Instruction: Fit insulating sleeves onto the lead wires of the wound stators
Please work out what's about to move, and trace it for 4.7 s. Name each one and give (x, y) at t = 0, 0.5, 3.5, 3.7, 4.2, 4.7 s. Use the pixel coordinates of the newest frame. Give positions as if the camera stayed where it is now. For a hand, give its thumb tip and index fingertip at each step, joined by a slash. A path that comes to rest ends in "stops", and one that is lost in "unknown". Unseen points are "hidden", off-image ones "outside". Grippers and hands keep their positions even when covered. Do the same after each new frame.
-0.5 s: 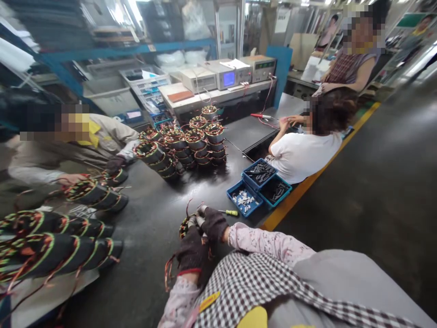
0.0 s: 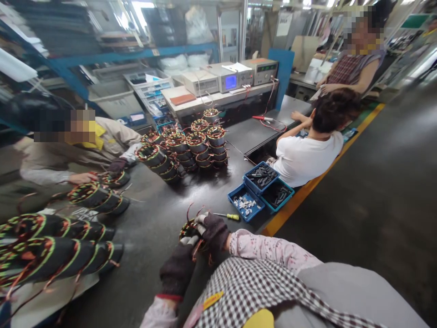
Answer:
wound stator with lead wires: (192, 233) (191, 239) (155, 263) (155, 265) (151, 273) (151, 273)
left hand: (192, 251)/(199, 238) (173, 241)/(174, 248) (174, 262)/(172, 255) (165, 263)/(162, 250) (208, 249)/(208, 241) (213, 245)/(210, 239)
right hand: (196, 227)/(193, 226) (198, 226)/(195, 225) (210, 230)/(210, 227) (205, 230)/(205, 226) (206, 229)/(208, 230) (202, 229)/(205, 227)

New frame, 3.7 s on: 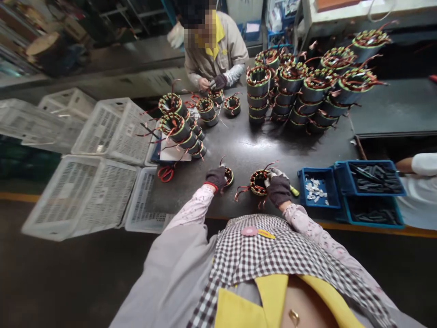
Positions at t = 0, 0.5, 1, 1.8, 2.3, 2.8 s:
left hand: (229, 180)/(229, 170) (261, 196)/(262, 191) (266, 196)/(263, 190) (267, 196)/(265, 191) (268, 197)/(266, 190) (262, 195)/(261, 190)
right hand: (266, 181)/(267, 178) (267, 181)/(267, 183) (265, 179)/(266, 179) (270, 182)/(268, 185) (270, 181)/(270, 182) (321, 190)/(316, 181)

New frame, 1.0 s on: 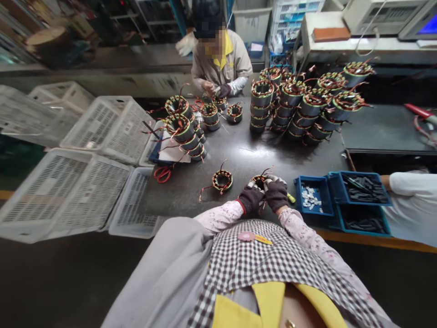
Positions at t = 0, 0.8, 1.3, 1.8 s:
right hand: (265, 183)/(265, 183) (269, 186)/(267, 189) (269, 186)/(269, 187) (316, 197)/(312, 189)

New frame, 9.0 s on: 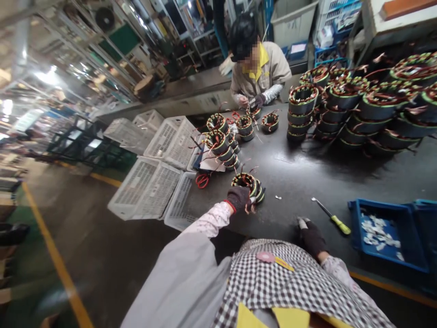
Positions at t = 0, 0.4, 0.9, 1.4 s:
wound stator with lead wires: (257, 194) (255, 180) (249, 147) (249, 143)
wound stator with lead wires: (251, 190) (250, 175) (246, 141) (246, 137)
wound stator with lead wires: (243, 186) (243, 171) (242, 134) (242, 129)
left hand: (256, 198)/(245, 195) (256, 184)/(247, 181) (249, 140)/(243, 138) (255, 151)/(252, 140)

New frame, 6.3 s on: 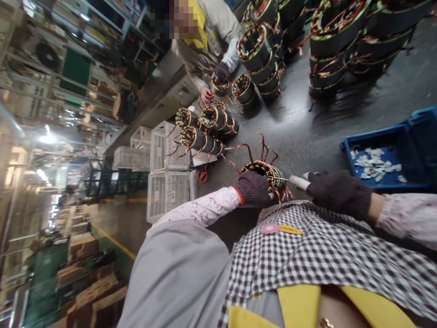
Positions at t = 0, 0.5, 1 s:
right hand: (297, 193)/(291, 188) (301, 201)/(291, 190) (303, 208)/(295, 199)

